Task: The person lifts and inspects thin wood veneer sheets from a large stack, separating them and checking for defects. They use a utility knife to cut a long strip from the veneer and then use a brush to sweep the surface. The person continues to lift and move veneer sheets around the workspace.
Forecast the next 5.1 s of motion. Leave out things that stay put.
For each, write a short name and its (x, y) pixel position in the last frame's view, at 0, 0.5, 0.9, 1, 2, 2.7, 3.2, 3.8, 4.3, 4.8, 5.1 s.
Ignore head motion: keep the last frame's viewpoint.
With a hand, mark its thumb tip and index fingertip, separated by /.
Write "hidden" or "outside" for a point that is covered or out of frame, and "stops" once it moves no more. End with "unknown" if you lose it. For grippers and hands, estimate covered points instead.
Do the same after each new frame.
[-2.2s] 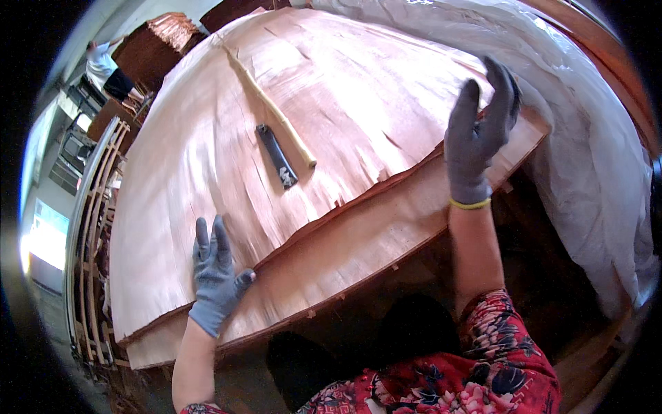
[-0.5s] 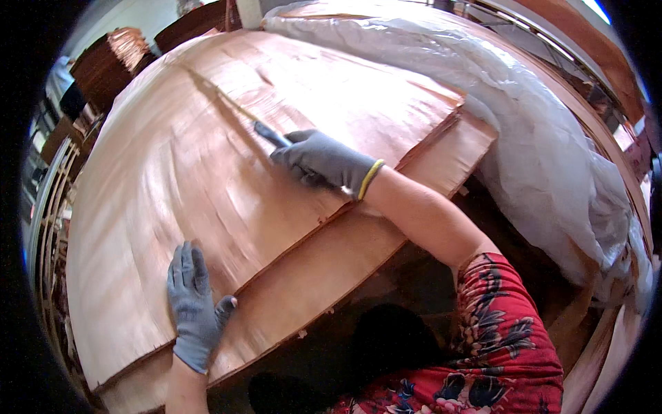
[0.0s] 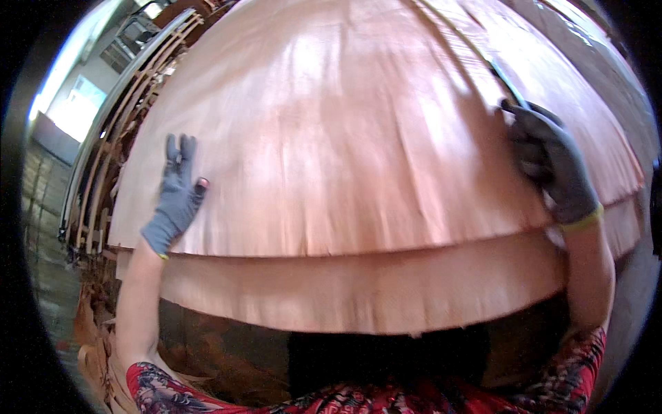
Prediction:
black utility knife: (513, 91) (509, 102) (504, 110) (500, 117) hidden (579, 408) (571, 242) (335, 48) (316, 141) (237, 110) (96, 144)
long thin bamboo stick: (455, 31) (454, 20) (455, 17) (437, 2) outside outside outside outside outside (180, 16) (97, 70)
left hand: (217, 184)/(193, 136) (227, 197)/(210, 157) (231, 207)/(216, 168) (233, 218)/(217, 175) (243, 250)/(245, 213) (171, 388)/(167, 366) (189, 413)/(187, 399) (172, 408)/(177, 404) outside outside (115, 357)/(118, 355)
right hand: (522, 113)/(511, 116) (513, 129)/(502, 122) (511, 147)/(505, 134) (507, 154)/(503, 145) unknown

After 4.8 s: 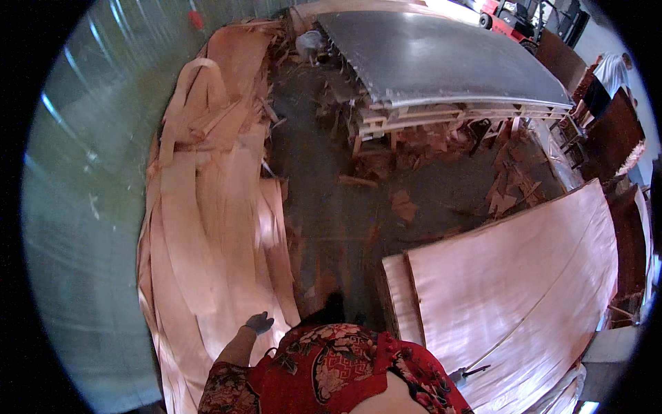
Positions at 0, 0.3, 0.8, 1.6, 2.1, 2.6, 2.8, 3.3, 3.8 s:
black utility knife: (475, 372) (483, 312) (436, 122) (355, 39) (338, 18) (319, 8) (317, 9) (315, 8) (300, 6)
long thin bamboo stick: (543, 297) (541, 224) (457, 54) (369, 10) outside outside outside outside (315, 1)
left hand: (274, 319)/(264, 311) (274, 224)/(271, 217) (248, 229)/(243, 229) (240, 93)/(241, 92) (235, 101)/(235, 104) (234, 63)/(236, 64) (234, 67)/(235, 69) (259, 27)/(259, 29) (295, 5)/(296, 8)
right hand: (462, 369)/(458, 371) (474, 309)/(469, 309) (423, 123)/(422, 125) (350, 43)/(347, 44) (335, 20)/(333, 21) (314, 11)/(312, 11) (313, 10)/(312, 12) (310, 9)/(310, 11) (296, 5)/(295, 7)

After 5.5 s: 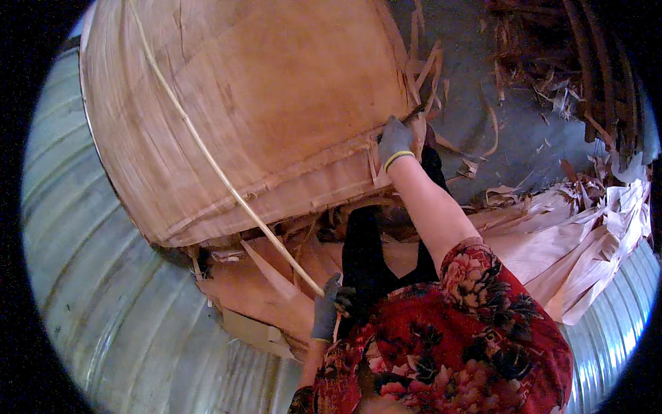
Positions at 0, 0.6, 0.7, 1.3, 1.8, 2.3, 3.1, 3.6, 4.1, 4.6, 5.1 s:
black utility knife: (410, 115) (415, 107) (403, 110) (234, 177) (140, 187) (145, 200) (154, 235) (182, 117) (395, 9) outside (442, 24)
long thin bamboo stick: (202, 145) (208, 150) (203, 137) (246, 135) (247, 196) (222, 211) hidden hidden hidden hidden (471, 182)
large thin wood veneer sheet: (248, 78) (239, 69) (233, 66) (135, 27) (150, 58) (155, 60) (159, 70) (141, 101) (169, 67) (212, 8) outside
left hand: (336, 284)/(339, 276) (329, 265)/(328, 254) (320, 255)/(318, 241) (305, 229)/(309, 227) (260, 224)/(260, 223) (251, 253)/(246, 249) (299, 168)/(304, 159) (212, 214)/(257, 227) (270, 234)/(268, 221) (249, 229)/(252, 214) (231, 213)/(236, 198)
right hand: (385, 136)/(389, 125) (392, 114)/(399, 110) (384, 118)/(390, 115) (229, 198)/(227, 187) (149, 208)/(148, 198) (155, 216)/(154, 209) (161, 240)/(165, 232) (182, 138)/(195, 128) (376, 57)/(379, 55) (462, 23)/(467, 15) (427, 40)/(433, 39)

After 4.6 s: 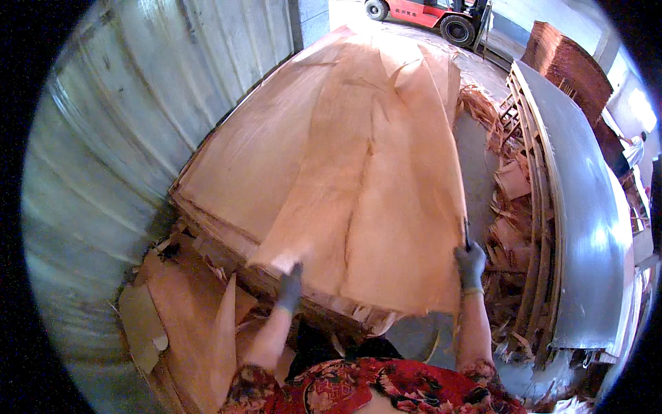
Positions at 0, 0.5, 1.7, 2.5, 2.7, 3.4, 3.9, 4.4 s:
black utility knife: (467, 236) (451, 248) (505, 288) (606, 350) hidden hidden hidden (635, 289)
long thin bamboo stick: hidden (421, 329) (457, 368) hidden hidden hidden hidden hidden
large thin wood veneer sheet: (378, 166) (383, 156) (462, 180) (601, 249) (623, 260) hidden (650, 261) (637, 261)
left hand: (298, 261)/(298, 260) (294, 246)/(294, 246) (353, 271)/(354, 270) (527, 322)/(524, 318) (567, 321)/(565, 329) (588, 341)/(584, 352) (574, 342)/(572, 349) (574, 348)/(570, 353)
right hand: (457, 245)/(461, 245) (441, 252)/(443, 254) (493, 293)/(494, 297) (596, 349)/(595, 355) (623, 343)/(621, 348) unknown

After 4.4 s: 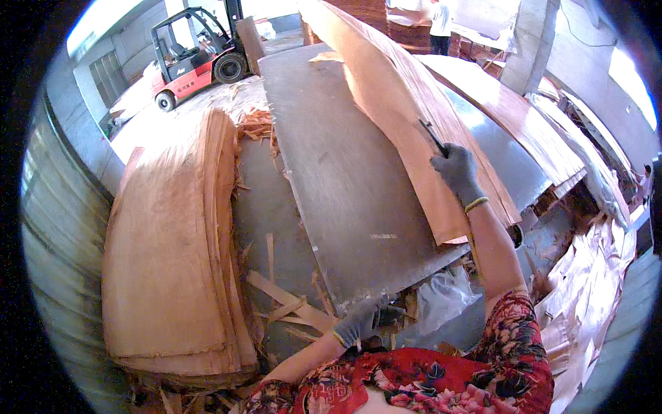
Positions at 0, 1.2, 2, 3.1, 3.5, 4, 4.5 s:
black utility knife: (434, 139) (399, 179) (430, 222) (440, 219) (444, 216) (445, 216) (422, 251)
long thin bamboo stick: hidden (364, 289) (306, 290) (210, 230) (283, 172) (386, 148) (400, 169)
large thin wood veneer sheet: (409, 109) (430, 157) (416, 168) (378, 160) (390, 160) (410, 167) (410, 167)
left hand: (388, 295)/(398, 300) (361, 263)/(372, 246) (315, 300)/(315, 303) (237, 355)/(230, 353) (303, 337)/(303, 342) (396, 260)/(395, 263) (415, 270)/(407, 270)
right hand: (435, 158)/(440, 158) (394, 187)/(392, 205) (438, 227)/(436, 217) (443, 224)/(442, 214) (445, 222)/(444, 215) (441, 224)/(437, 225) (417, 255)/(407, 263)

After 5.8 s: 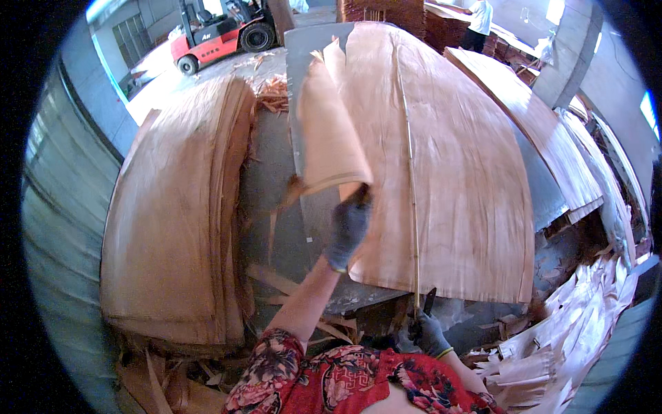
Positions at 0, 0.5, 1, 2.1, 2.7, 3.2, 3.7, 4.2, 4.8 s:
black utility knife: (428, 305) (425, 308) (431, 301) (424, 308) (435, 356) (455, 301) (462, 273) (492, 289) (523, 232)
long thin bamboo stick: (411, 171) (414, 297) (419, 295) (416, 289) (432, 287) (444, 285) (451, 272) (444, 289) (463, 265)
large thin wood veneer sheet: (419, 166) (445, 168) (452, 176) (453, 171) (441, 188) (429, 151) (438, 151) (442, 163) (452, 142)
left hand: (372, 199)/(368, 189) (458, 239)/(463, 228) (459, 255)/(456, 225) (400, 192)/(384, 184) (402, 238)/(394, 238) (401, 196)/(394, 194) (420, 216)/(412, 217) (419, 226)/(416, 224) (443, 209)/(436, 208)
right hand: (419, 309)/(416, 316) (416, 314)/(410, 319) (423, 309)/(417, 313) (412, 323)/(414, 328) (427, 373)/(427, 364) (451, 319)/(454, 317) (454, 287)/(454, 284) (501, 277)/(497, 280) (529, 225)/(530, 226)

